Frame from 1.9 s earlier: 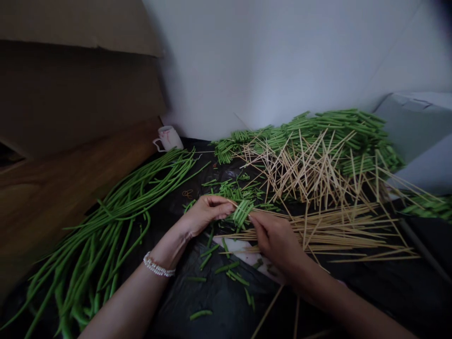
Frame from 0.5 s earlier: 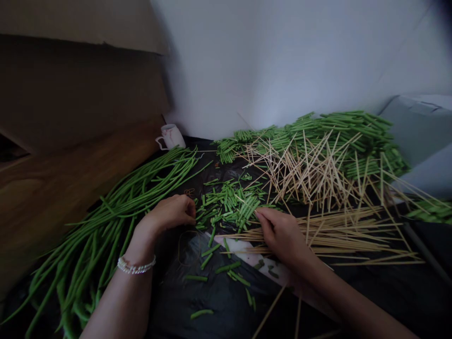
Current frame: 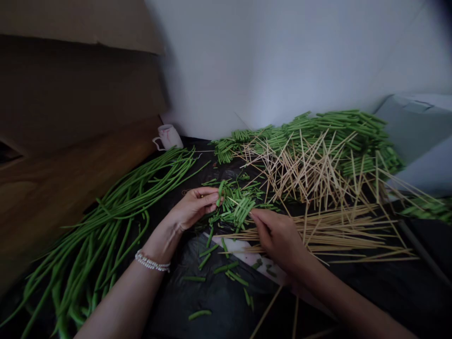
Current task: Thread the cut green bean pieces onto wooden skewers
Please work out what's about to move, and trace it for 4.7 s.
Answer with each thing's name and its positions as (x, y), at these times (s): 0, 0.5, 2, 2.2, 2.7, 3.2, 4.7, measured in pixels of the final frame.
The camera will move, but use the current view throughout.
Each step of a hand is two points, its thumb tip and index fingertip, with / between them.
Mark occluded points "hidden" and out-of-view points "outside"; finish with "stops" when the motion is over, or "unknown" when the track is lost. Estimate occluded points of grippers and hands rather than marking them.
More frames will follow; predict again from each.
cut green bean piece: (208, 250) (208, 250) (209, 251) (212, 240) (223, 200) (225, 200) (231, 207)
left hand: (220, 197)/(219, 193) (227, 202)/(225, 197) (215, 254)/(215, 247) (213, 246)/(216, 245) (223, 196)/(220, 196) (226, 203)/(226, 196) (229, 208)/(226, 205)
right hand: (256, 219)/(248, 222) (257, 220)/(249, 224) (260, 214)/(253, 219) (259, 214)/(252, 219) (255, 221)/(251, 229) (256, 220)/(252, 227) (255, 225)/(253, 235)

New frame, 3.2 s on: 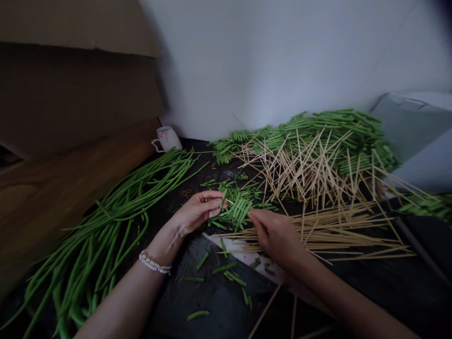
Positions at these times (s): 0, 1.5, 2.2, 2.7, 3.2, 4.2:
cut green bean piece: (223, 200) (229, 207) (230, 208) hidden hidden hidden
cut green bean piece: (202, 261) (202, 261) (202, 261) (201, 263) (212, 212) hidden
left hand: (223, 203)/(223, 196) (226, 208)/(224, 205) (228, 213)/(224, 211) (209, 262)/(209, 256) (215, 218)/(212, 221) (188, 272)/(193, 272)

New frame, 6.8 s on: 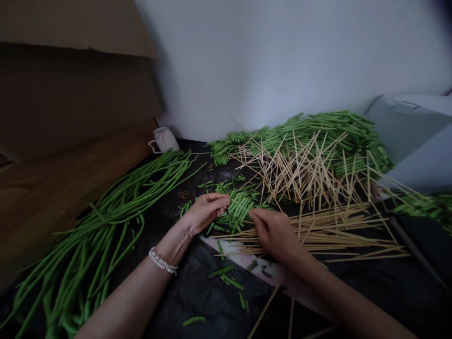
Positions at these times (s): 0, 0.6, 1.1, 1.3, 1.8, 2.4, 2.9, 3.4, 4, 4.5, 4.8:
wooden skewer with green bean pieces: (244, 207) (243, 209) (244, 207) (242, 205) (233, 183) hidden hidden hidden hidden hidden hidden
left hand: (231, 201)/(229, 199) (234, 204)/(232, 202) (206, 186)/(204, 193) (224, 196)/(227, 197) (192, 172)/(192, 172) (212, 183)/(215, 180) (223, 191)/(225, 188) stops
right hand: (254, 217)/(250, 226) (253, 218)/(250, 228) (252, 216)/(248, 223) (251, 216)/(245, 221) (282, 200)/(268, 197) (292, 174)/(279, 182) (274, 199)/(266, 206) (350, 221)/(336, 222) (342, 259)/(334, 262) (339, 256)/(330, 259) (336, 263)/(329, 266)

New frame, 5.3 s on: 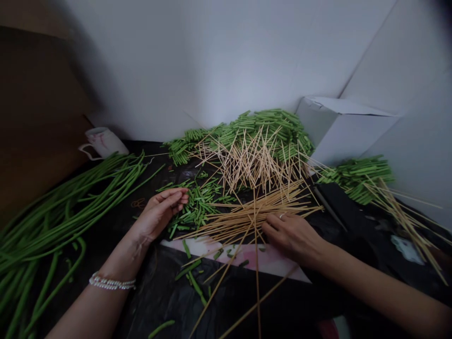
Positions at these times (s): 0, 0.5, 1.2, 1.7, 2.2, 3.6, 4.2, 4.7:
wooden skewer: (260, 301) (260, 301) (260, 301) (240, 299) (277, 230) (242, 179) (227, 188) (210, 182)
wooden skewer: (220, 282) (206, 273) (206, 273) (206, 273) hidden hidden hidden hidden
wooden skewer: (256, 264) (238, 273) stops
left hand: (183, 194)/(186, 191) (183, 194)/(186, 190) (175, 192)/(180, 187) (178, 194)/(181, 191) (171, 208)/(174, 204) (196, 196)/(198, 195) (189, 189)/(190, 189) (190, 198)/(188, 194)
right hand: (269, 230)/(268, 233) (283, 215)/(287, 209) (331, 212)/(322, 216) (290, 287)/(281, 294) (312, 239)/(294, 240) (270, 183)/(255, 178) (249, 198)/(234, 195) (225, 198)/(213, 187)

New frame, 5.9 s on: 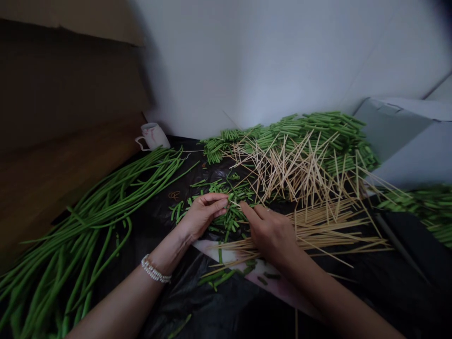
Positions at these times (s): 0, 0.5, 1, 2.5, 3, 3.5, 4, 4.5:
cut green bean piece: hidden hidden hidden (199, 196) (213, 193) (209, 189) (212, 196) (217, 192)
left hand: (229, 202)/(228, 197) (233, 207)/(230, 201) (230, 205)/(228, 200) (199, 197)/(201, 195) (215, 194)/(215, 190) (210, 190)/(211, 191) (215, 199)/(213, 197) (218, 198)/(219, 193)

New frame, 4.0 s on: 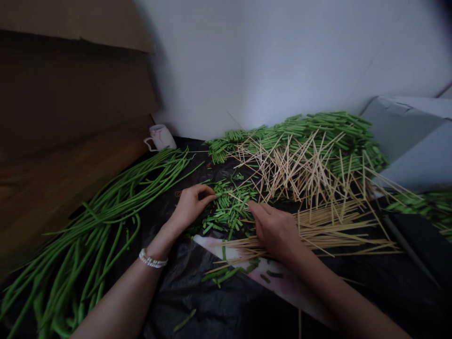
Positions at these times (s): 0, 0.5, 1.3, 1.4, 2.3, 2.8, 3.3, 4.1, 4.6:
wooden skewer: (246, 203) (241, 204) (240, 205) (240, 205) (240, 208) (242, 209) (263, 191) (256, 194) (243, 202)
cut green bean piece: (215, 195) (220, 191) (223, 195) (223, 195) (227, 200) (236, 208) hidden hidden hidden
cut green bean piece: hidden hidden hidden hidden hidden hidden (241, 185) (233, 181) (222, 189)
left hand: (218, 198)/(217, 196) (222, 197)/(222, 192) (224, 199)/(223, 194) (225, 199)/(223, 195) (228, 202)/(226, 199) (236, 207)/(235, 205) (242, 188)/(242, 190) (234, 183)/(235, 184) (223, 191)/(225, 187)
right hand: (257, 213)/(247, 205) (257, 216)/(244, 205) (257, 216)/(244, 205) (258, 217)/(244, 206) (254, 220)/(242, 212) (254, 219)/(242, 209) (269, 198)/(260, 188) (263, 204)/(254, 193) (257, 213)/(245, 202)

